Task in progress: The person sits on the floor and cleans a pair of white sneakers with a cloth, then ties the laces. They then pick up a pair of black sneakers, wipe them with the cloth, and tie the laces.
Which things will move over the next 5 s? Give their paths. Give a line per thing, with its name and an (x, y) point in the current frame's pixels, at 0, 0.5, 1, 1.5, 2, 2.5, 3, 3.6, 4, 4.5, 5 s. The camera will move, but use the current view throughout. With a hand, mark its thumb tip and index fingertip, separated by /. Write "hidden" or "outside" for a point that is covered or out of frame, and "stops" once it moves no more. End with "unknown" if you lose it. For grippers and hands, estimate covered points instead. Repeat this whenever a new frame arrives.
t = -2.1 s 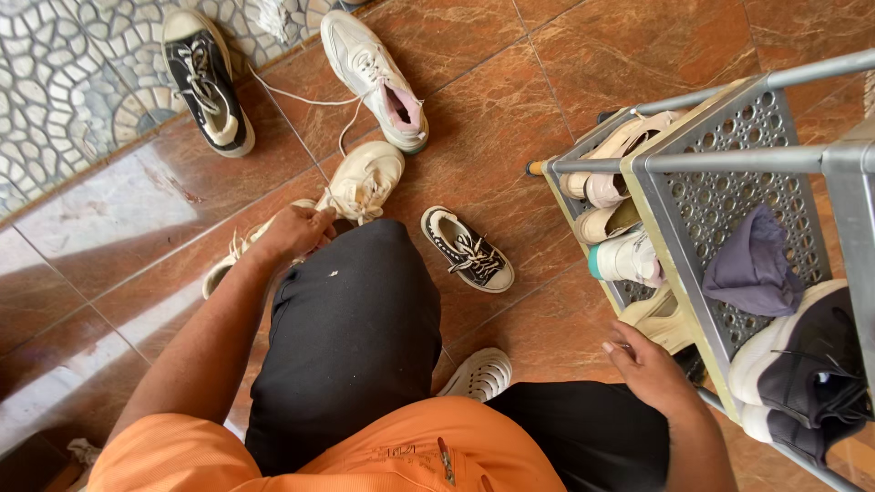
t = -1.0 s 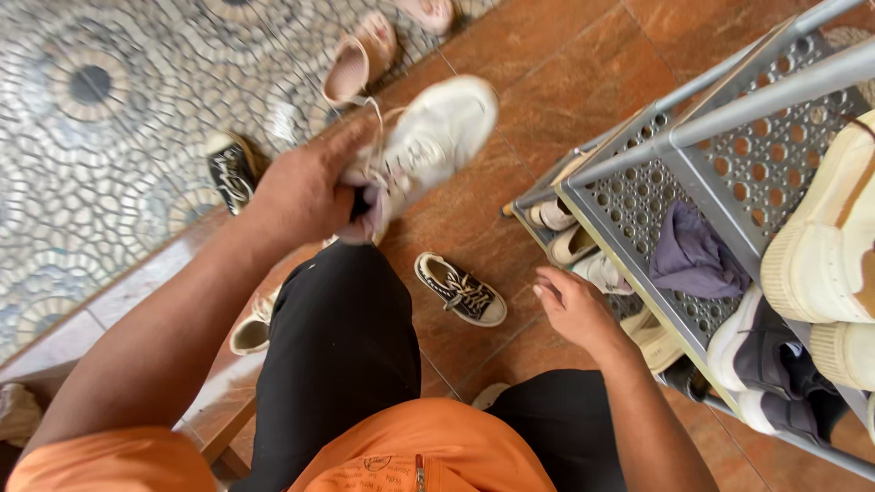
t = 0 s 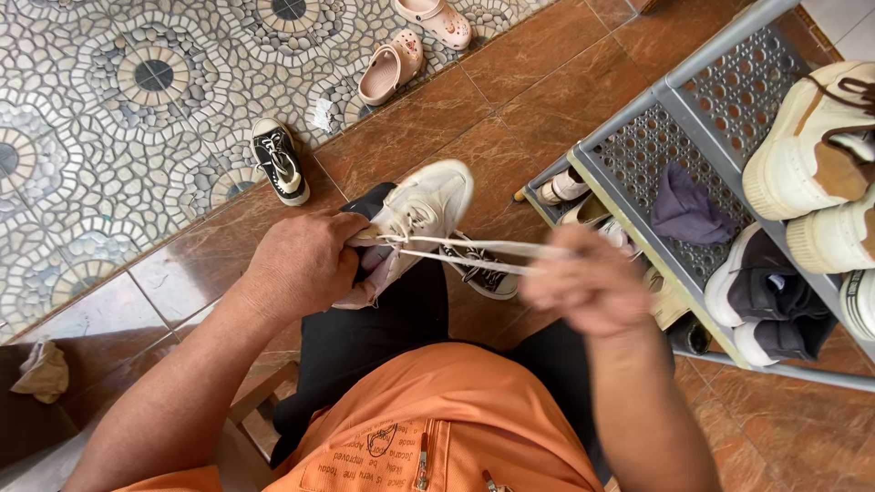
white sneaker with pink lining and teal heel: (406, 230) (405, 261) (403, 248) (367, 240) (370, 257) (443, 223) (414, 218) (441, 89) (448, 129) (443, 101) (408, 202)
purple cloth: (688, 209) (688, 209) (688, 209) (688, 209) (666, 199) (426, 194) (458, 172) (455, 186) (570, 109) (595, 152) (560, 156)
left hand: (344, 251)/(363, 238) (372, 277)/(392, 238) (370, 252)/(382, 246) (339, 223)/(352, 216) (328, 253)/(345, 214) (374, 226)/(368, 220) (416, 231)/(419, 205) (394, 105)/(405, 115) (398, 151)/(413, 138) (385, 131)/(396, 134) (388, 256)/(408, 236)
right hand: (567, 266)/(562, 272) (604, 254)/(601, 252) (450, 211)/(459, 183) (435, 246)/(428, 223) (625, 222)/(647, 197) (416, 237)/(401, 220) (456, 194)/(443, 171) (436, 216)/(438, 179) (556, 138)/(587, 113) (534, 198)/(562, 164) (532, 195)/(537, 160)

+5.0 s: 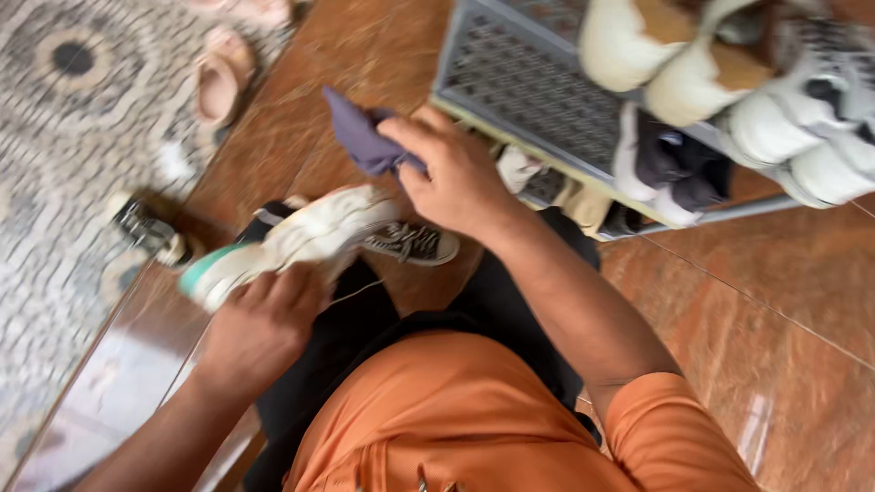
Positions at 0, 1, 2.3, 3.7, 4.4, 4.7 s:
white sneaker with pink lining and teal heel: (294, 246) (191, 135) (267, 304) (283, 302) (273, 313) (278, 311)
purple cloth: (366, 135) (179, 197) (328, 319) stops
left hand: (305, 312)/(312, 281) (205, 185)/(197, 163) (250, 349)/(232, 304) (268, 370)/(271, 344) (244, 348)/(248, 337) (264, 348)/(273, 326)
right hand: (395, 170)/(373, 134) (330, 229)/(286, 188) (312, 325)/(322, 321) (358, 311)/(368, 313) (347, 328)/(358, 330) (347, 328)/(358, 330)

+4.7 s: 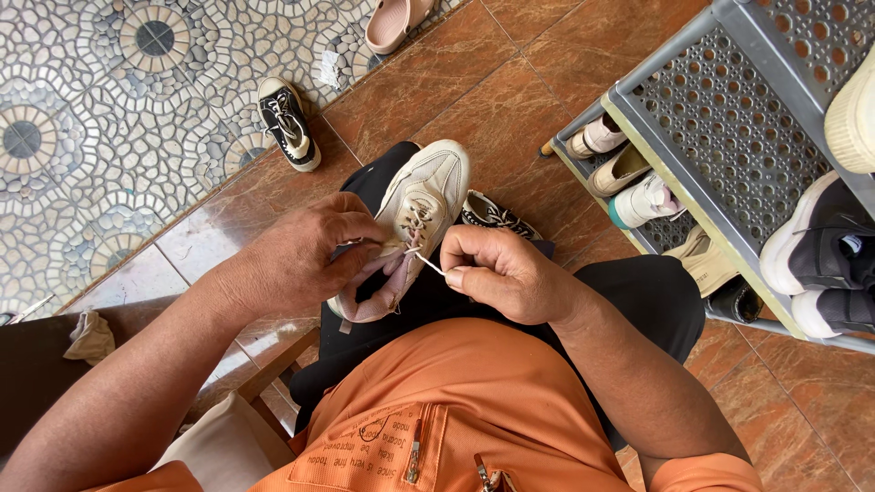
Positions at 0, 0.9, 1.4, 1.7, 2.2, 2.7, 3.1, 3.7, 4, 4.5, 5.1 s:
white sneaker with pink lining and teal heel: (403, 228) (394, 219) (396, 235) (397, 245) (402, 219) (408, 234) (407, 233) (406, 231) (399, 222) (408, 192) (399, 231)
left hand: (372, 253)/(386, 239) (346, 217)/(367, 228) (365, 255)/(375, 222) (373, 252)/(383, 259) (369, 237)/(381, 246) (351, 267)/(356, 272) (334, 264)/(338, 261) (331, 278)/(338, 278) (372, 378)/(400, 356) (426, 271)/(448, 238) (410, 212)/(433, 156)
right hand: (454, 278)/(463, 285) (437, 279)/(425, 278) (367, 227)/(368, 222) (368, 213)/(372, 206) (389, 255)/(399, 240) (514, 258)/(521, 263) (537, 237)/(548, 249) (526, 218)/(535, 223) (480, 254)/(475, 264) (411, 313)/(398, 315) (425, 299)/(412, 303)

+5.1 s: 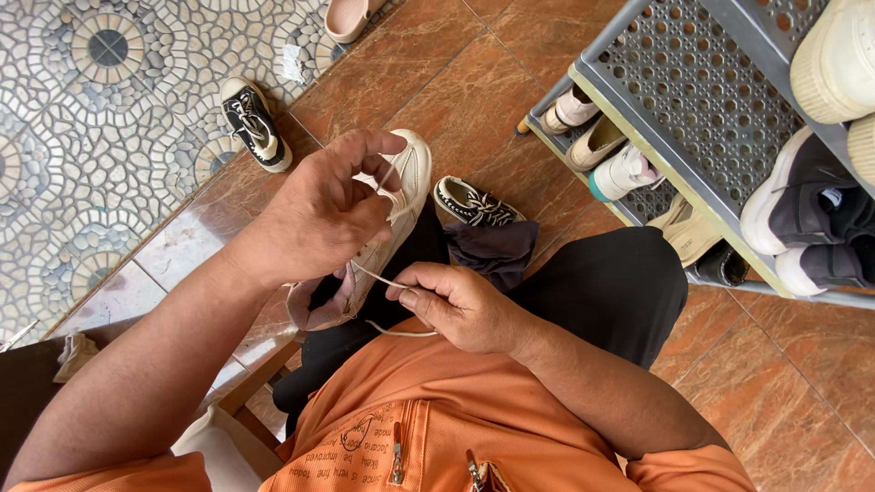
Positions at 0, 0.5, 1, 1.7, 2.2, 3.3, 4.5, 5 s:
white sneaker with pink lining and teal heel: (372, 230) (378, 223) (371, 229) (373, 226) (374, 224) (377, 199) (386, 221) (379, 232)
left hand: (378, 211)/(398, 151) (343, 257)/(352, 180) (332, 225)/(337, 180) (347, 208)/(347, 205) (295, 254)/(287, 242) (367, 285)/(367, 288) (363, 255)/(373, 260) (348, 262)/(353, 276)
right hand: (404, 298)/(391, 302) (441, 272)/(432, 269) (421, 291)/(413, 283) (427, 283)/(420, 270) (430, 275)/(424, 265) (367, 256)/(368, 250) (383, 262)/(374, 246) (468, 241)/(462, 248)

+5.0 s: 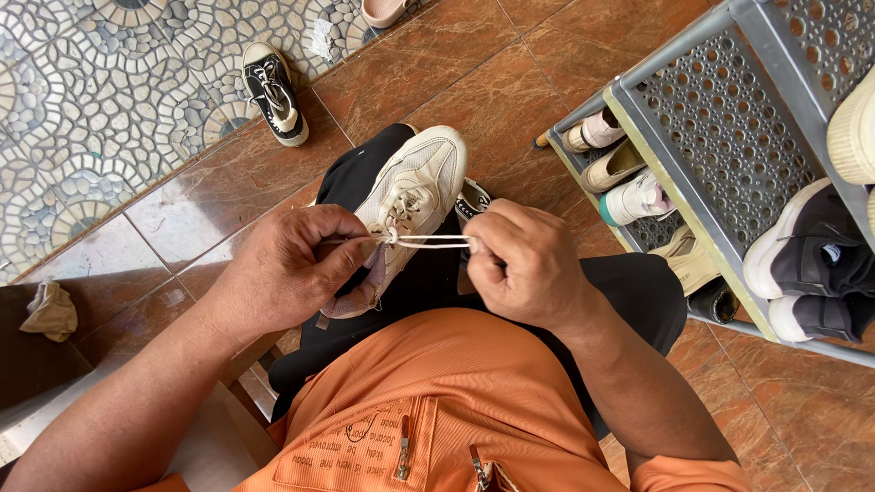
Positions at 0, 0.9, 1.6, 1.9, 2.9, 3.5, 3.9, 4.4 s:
white sneaker with pink lining and teal heel: (396, 221) (394, 218) (455, 183) (591, 168) (673, 289) (704, 259) (685, 249) (679, 260)
left hand: (363, 248)/(364, 262) (290, 202)/(296, 180) (315, 283)/(291, 285) (351, 263)/(323, 218) (573, 308)/(585, 305) (615, 297)/(626, 291) (604, 295)/(620, 283) (594, 299)/(596, 280)
right hand: (489, 241)/(482, 247) (493, 213)/(491, 213) (404, 177)/(402, 149) (445, 176)/(451, 144) (611, 306)/(597, 308) (633, 294)/(605, 291) (627, 283)/(615, 283) (609, 290)/(631, 274)

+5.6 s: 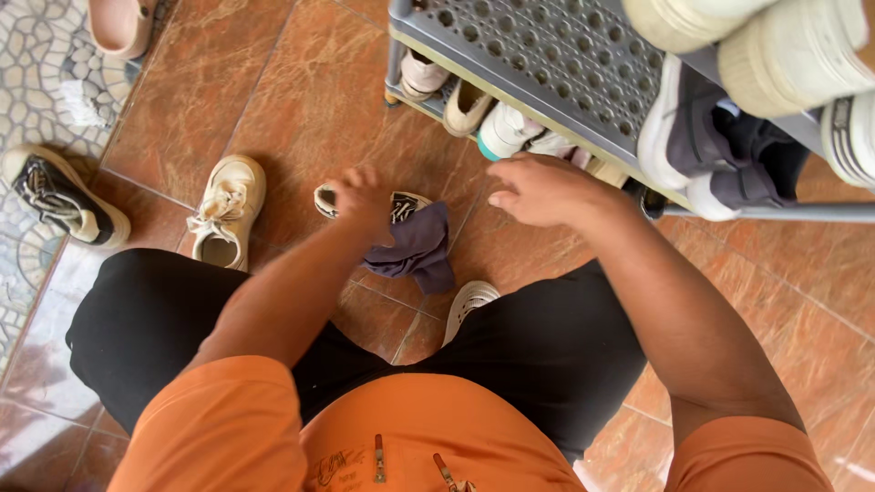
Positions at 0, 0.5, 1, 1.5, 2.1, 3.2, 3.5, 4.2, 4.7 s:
purple cloth: (416, 247) (443, 240) (435, 219) (419, 216) (412, 211) (437, 208) (412, 185) (459, 234) (468, 238)
black canvas sneaker with white laces: (383, 206) (419, 187) (406, 175) (420, 174) (419, 163) (448, 177) (422, 155) (423, 166) (423, 166)
black canvas sneaker with white laces: (66, 198) (66, 198) (66, 198) (66, 198) (161, 72) (356, 132) stops
cream high-top sneaker: (226, 212) (226, 212) (226, 212) (226, 212) (226, 212) (243, 153) (255, 86) (294, 71) (317, 100)
cream high-top sneaker: hidden hidden hidden (238, 272) hidden (223, 227) (217, 171) (220, 152) (220, 152)
left hand: (386, 245)/(378, 179) (415, 202)/(402, 203) (431, 184)/(422, 182) (181, 126)/(156, 120) (233, 148)/(235, 142) (250, 239)/(225, 235) (253, 189)/(222, 164) (288, 100)/(280, 91) (422, 202)/(416, 201)
right hand: (498, 199)/(496, 168) (451, 225)/(456, 221) (456, 201)/(445, 187) (446, 211)/(436, 176) (447, 207)/(429, 160) (458, 188)/(450, 186) (451, 184)/(426, 168) (501, 236)/(472, 212) (500, 248)/(477, 218)

